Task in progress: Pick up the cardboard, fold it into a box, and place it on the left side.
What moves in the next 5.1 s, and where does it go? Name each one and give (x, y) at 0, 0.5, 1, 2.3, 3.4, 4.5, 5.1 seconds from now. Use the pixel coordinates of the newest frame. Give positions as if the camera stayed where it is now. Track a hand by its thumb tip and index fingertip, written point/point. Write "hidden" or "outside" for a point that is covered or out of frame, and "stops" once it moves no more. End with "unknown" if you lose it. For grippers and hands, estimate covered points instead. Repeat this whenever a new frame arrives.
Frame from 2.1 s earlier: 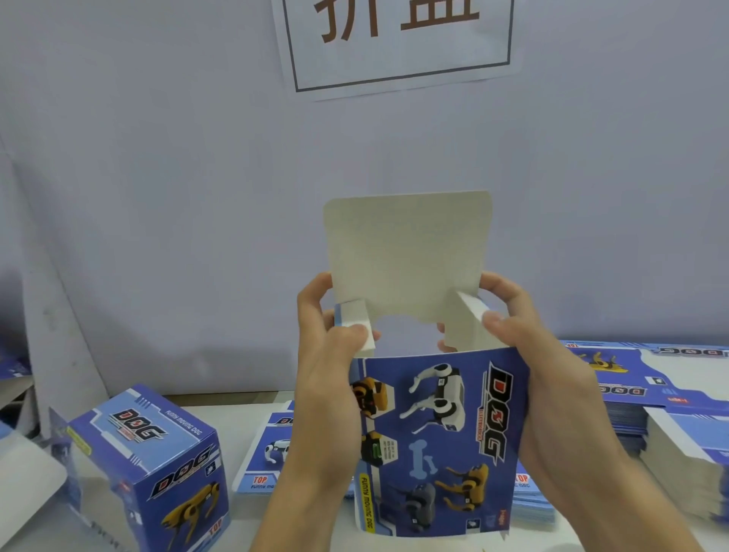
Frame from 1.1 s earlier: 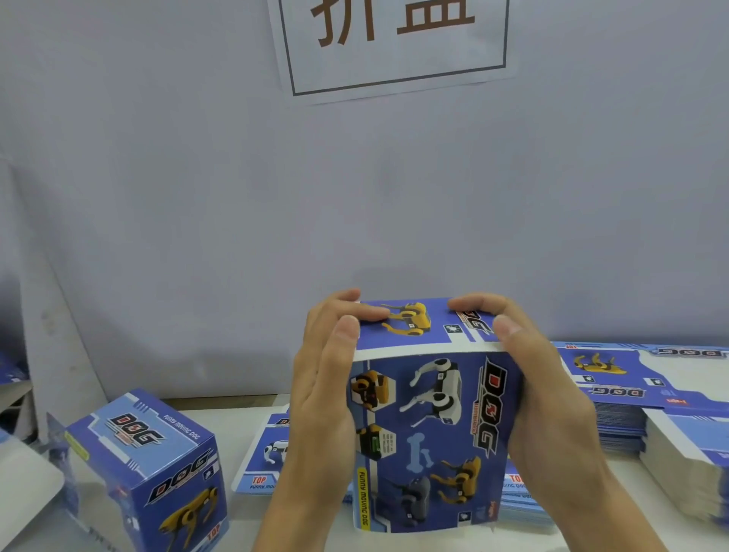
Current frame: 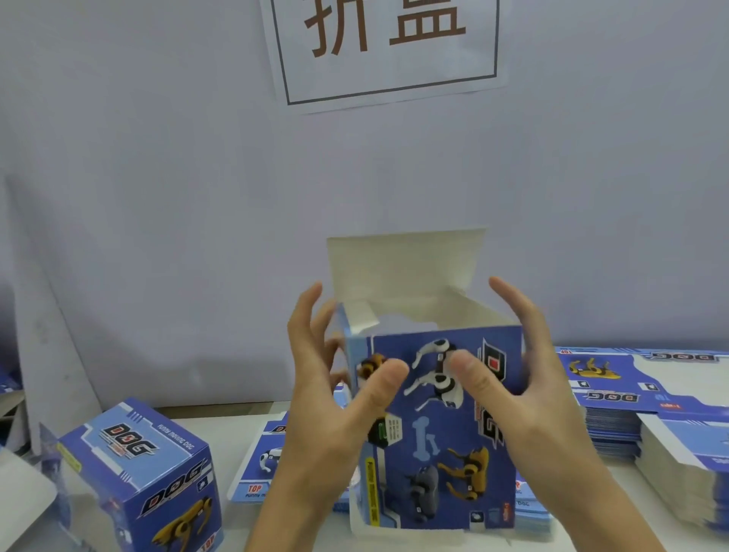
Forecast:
blue DOG toy cardboard box: (435, 415) (428, 430) (421, 436) (422, 427) (428, 426) (407, 408) (335, 322)
left hand: (415, 372)/(336, 274) (426, 354)/(368, 274) (353, 343)/(327, 263) (360, 345)/(383, 322) (378, 348)/(413, 355) (409, 378)/(377, 303) (258, 326)/(247, 327)
right hand: (446, 358)/(485, 281) (451, 345)/(453, 300) (470, 331)/(476, 262) (485, 340)/(461, 318) (485, 350)/(468, 345) (442, 330)/(465, 270) (384, 354)/(386, 422)

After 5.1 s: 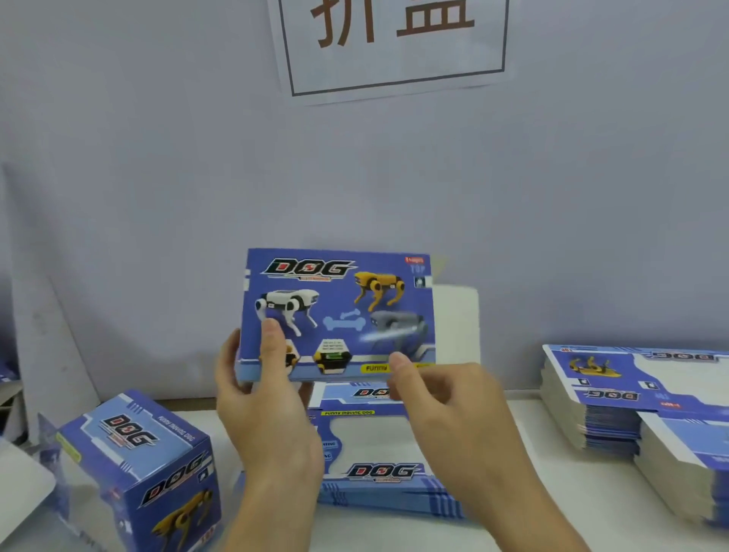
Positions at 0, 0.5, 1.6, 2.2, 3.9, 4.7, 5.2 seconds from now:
blue DOG toy cardboard box: (339, 315) (445, 327) (429, 480) (428, 481) (410, 496) (428, 517) (448, 458)
left hand: (261, 319)/(250, 319) (414, 362)/(369, 345) (368, 344)/(393, 379) (344, 366)/(376, 376) (384, 390)/(385, 377) (392, 388)/(400, 377) (404, 380)/(416, 380)
right hand: (388, 348)/(390, 416) (468, 342)/(523, 306) (462, 353)/(430, 376) (478, 370)/(449, 373) (457, 352)/(427, 366) (446, 389)/(435, 380) (565, 355)/(572, 333)

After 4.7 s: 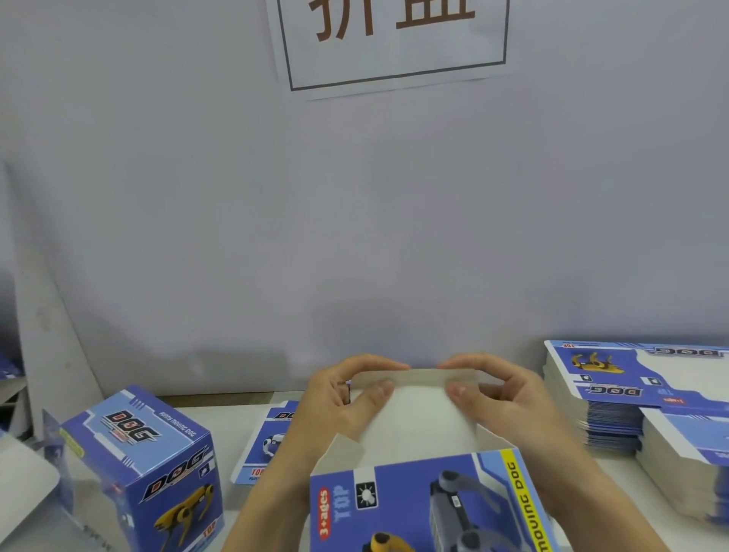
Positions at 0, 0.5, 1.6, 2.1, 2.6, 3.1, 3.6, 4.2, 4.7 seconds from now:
blue DOG toy cardboard box: (427, 512) (448, 453) hidden hidden hidden hidden hidden hidden hidden
blue DOG toy cardboard box: (271, 444) hidden (382, 436) (374, 402) (437, 355) (439, 381) (438, 384) (386, 323) (415, 335)
left hand: (392, 384)/(400, 373) (403, 375)/(416, 376) (386, 483)/(386, 424) (380, 408)/(391, 396) (458, 398)/(479, 383) (376, 352)/(361, 318) (445, 363)/(414, 325) (363, 289)/(366, 277) (338, 301)/(322, 263)
right hand: (446, 385)/(435, 376) (566, 350)/(574, 328) (517, 388)/(501, 369) (530, 372)/(505, 360) (455, 347)/(448, 326) (495, 352)/(488, 322) (479, 352)/(473, 302) (411, 350)/(449, 260) (415, 416)/(429, 317)

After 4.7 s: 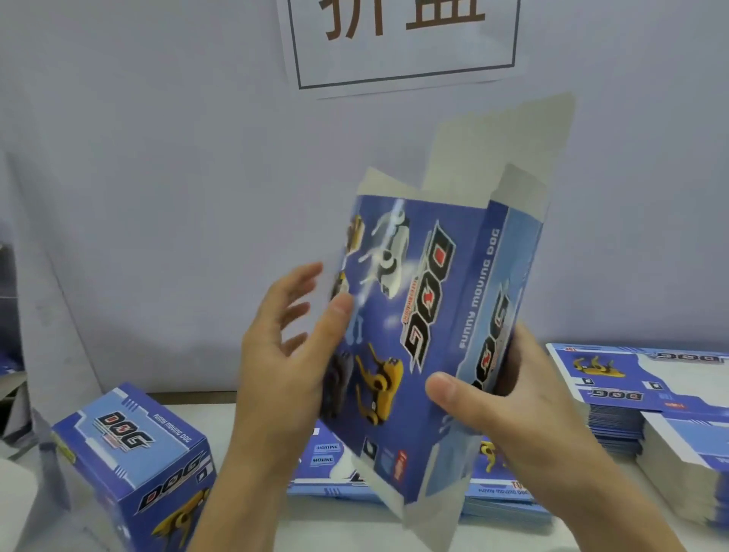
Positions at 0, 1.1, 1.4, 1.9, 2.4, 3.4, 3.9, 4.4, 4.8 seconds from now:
blue DOG toy cardboard box: (427, 336) (455, 422) (438, 430) (441, 446) (438, 440) (437, 437) (448, 425) (451, 437) (449, 433)
left hand: (349, 300)/(331, 262) (419, 324)/(380, 256) (405, 315)/(388, 273) (362, 329)/(348, 269) (355, 325)/(365, 333) (422, 348)/(406, 320) (394, 333)/(389, 297) (372, 321)/(377, 306) (356, 305)/(391, 307)
right hand: (427, 416)/(439, 318) (480, 355)/(512, 260) (460, 351)/(474, 277) (490, 340)/(485, 276) (488, 333)/(465, 339) (470, 355)/(467, 314) (494, 330)/(492, 297) (501, 325)/(484, 302) (534, 318)/(479, 315)

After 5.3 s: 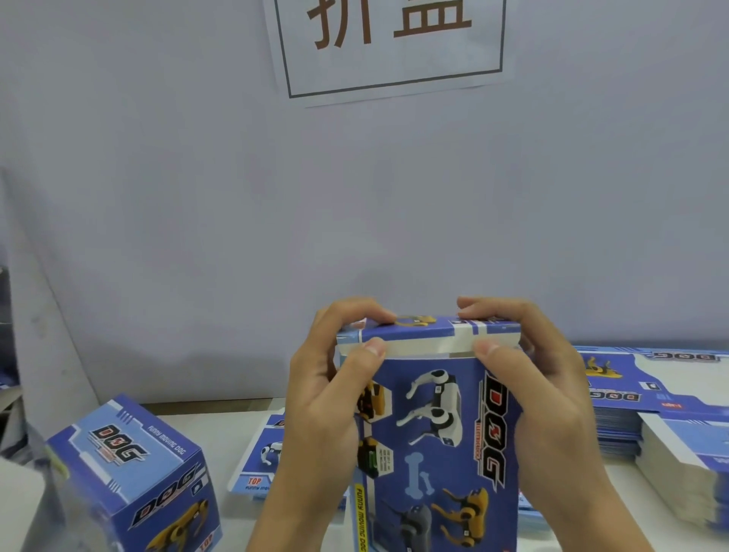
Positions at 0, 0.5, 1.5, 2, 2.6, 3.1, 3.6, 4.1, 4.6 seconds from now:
blue DOG toy cardboard box: (435, 444) (429, 446) (424, 448) (429, 451) (419, 451) (412, 449) (412, 454) (399, 460) (397, 457)
left hand: (375, 338)/(388, 321) (386, 337)/(389, 332) (350, 334)/(370, 329) (377, 350)/(379, 316) (366, 351)/(376, 326) (361, 334)/(384, 339) (446, 344)/(455, 319) (420, 407)/(442, 345) (418, 375)/(422, 302)
right hand: (477, 342)/(468, 321) (490, 344)/(457, 339) (475, 333)/(446, 322) (478, 355)/(456, 330) (467, 358)/(455, 356) (443, 361)/(449, 326) (429, 382)/(428, 312) (440, 380)/(442, 310) (435, 371)/(432, 327)

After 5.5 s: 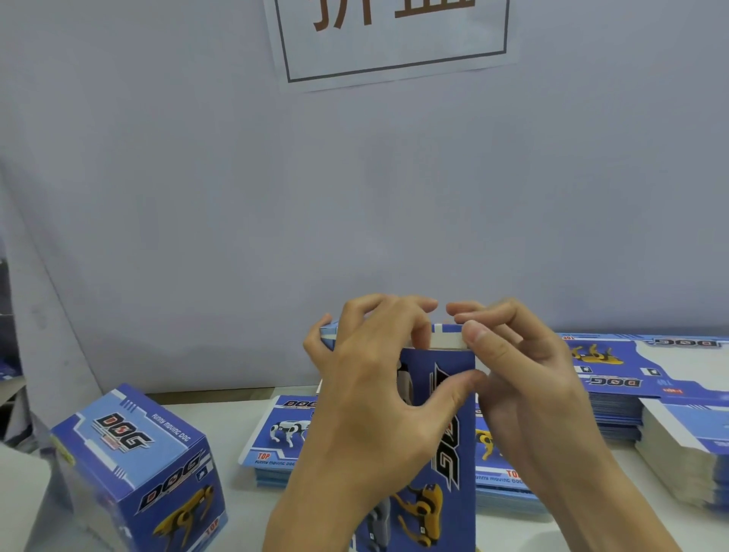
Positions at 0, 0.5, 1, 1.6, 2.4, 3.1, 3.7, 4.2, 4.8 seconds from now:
blue DOG toy cardboard box: (408, 444) (408, 437) (412, 441) (423, 445) (364, 342) (475, 489) (457, 496) outside outside
left hand: (487, 371)/(433, 347) (475, 350)/(434, 321) (463, 347)/(431, 316) (412, 351)/(389, 309) (295, 349)/(283, 380) (291, 511)/(294, 495) (378, 404)/(368, 278) (366, 471)/(368, 400) (354, 435)/(321, 364)
right hand: (462, 335)/(468, 345) (459, 348)/(454, 350) (473, 335)/(463, 341) (497, 318)/(490, 322) (390, 468)/(376, 485) (549, 469)/(509, 432) (521, 423)/(497, 344) (486, 486)/(488, 378) (509, 451)/(519, 344)

